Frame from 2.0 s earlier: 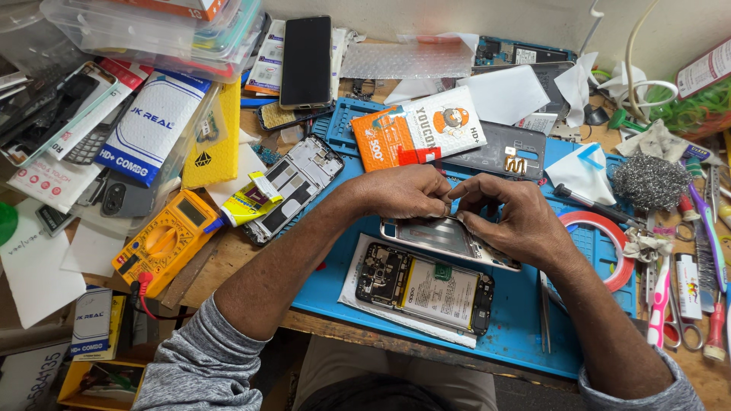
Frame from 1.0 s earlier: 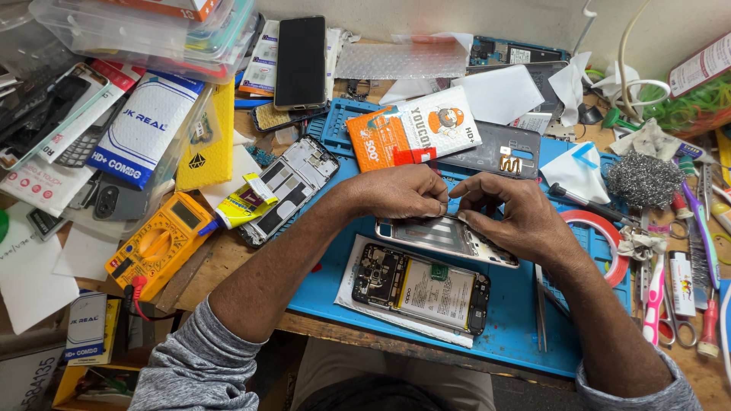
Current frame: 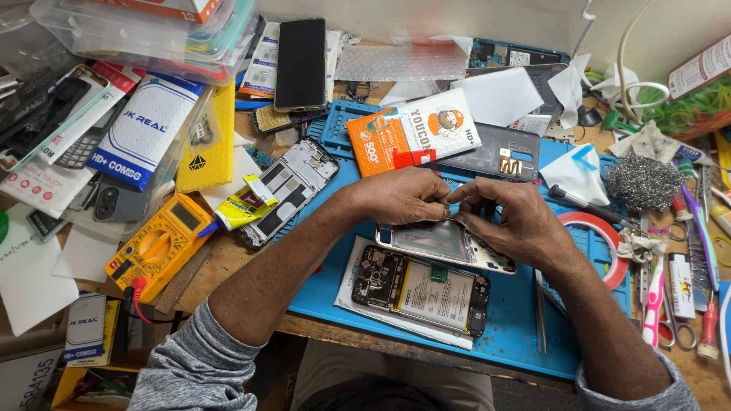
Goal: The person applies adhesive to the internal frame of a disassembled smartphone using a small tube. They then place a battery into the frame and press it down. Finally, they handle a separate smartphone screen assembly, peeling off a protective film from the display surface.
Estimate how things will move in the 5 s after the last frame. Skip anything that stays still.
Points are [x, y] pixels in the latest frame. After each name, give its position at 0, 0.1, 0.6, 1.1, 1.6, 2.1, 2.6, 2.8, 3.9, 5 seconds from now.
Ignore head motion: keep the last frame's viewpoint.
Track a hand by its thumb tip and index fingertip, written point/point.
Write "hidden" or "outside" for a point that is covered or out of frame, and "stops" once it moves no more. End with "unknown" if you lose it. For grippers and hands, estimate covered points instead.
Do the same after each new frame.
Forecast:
silver phone back housing: [444, 244] [444, 244] [445, 233] [487, 208] [493, 217] [466, 213] [464, 215] [460, 210] [454, 229] [451, 239]
left hand: [444, 215]/[431, 220] [443, 214]/[431, 219] [452, 202]/[446, 198] [484, 212]/[452, 200] [483, 227]/[455, 211] [469, 177]/[463, 177] [463, 176]/[453, 184] [456, 175]/[453, 180] [449, 197]/[447, 195] [441, 209]/[438, 201]
right hand: [461, 221]/[456, 200] [461, 220]/[457, 199] [473, 208]/[473, 190] [509, 210]/[524, 204] [517, 222]/[536, 219] [502, 189]/[502, 170] [478, 206]/[483, 195] [490, 193]/[497, 184] [474, 212]/[473, 189] [467, 214]/[464, 190]

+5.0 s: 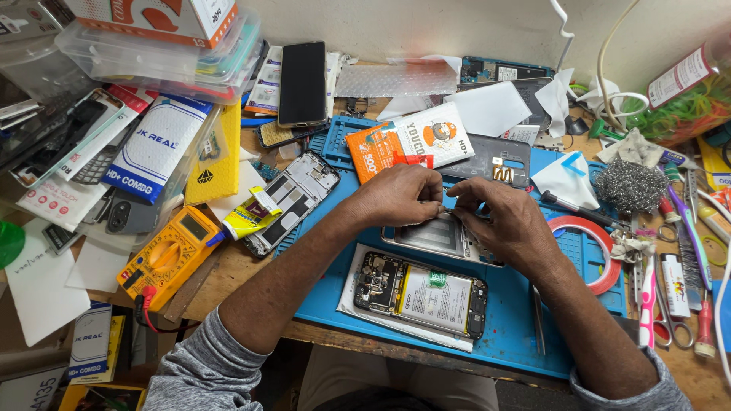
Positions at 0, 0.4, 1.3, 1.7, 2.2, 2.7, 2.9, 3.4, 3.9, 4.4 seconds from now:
silver phone back housing: [443, 240] [443, 238] [443, 236] [443, 236] [443, 236] [442, 236] [442, 236] [442, 236] [433, 229] [454, 197]
left hand: [433, 212]/[430, 205] [433, 208]/[429, 206] [438, 205]/[431, 203] [438, 206]/[431, 203] [437, 206]/[428, 205] [438, 206]/[429, 205] [438, 205]/[430, 204] [438, 205]/[431, 203] [438, 197]/[439, 193] [437, 189]/[449, 181]
right hand: [457, 215]/[453, 193] [458, 215]/[453, 193] [454, 216]/[449, 196] [454, 216]/[446, 193] [460, 210]/[453, 193] [457, 216]/[452, 194] [457, 216]/[452, 193] [453, 214]/[449, 197] [476, 198]/[468, 176] [513, 166]/[508, 156]

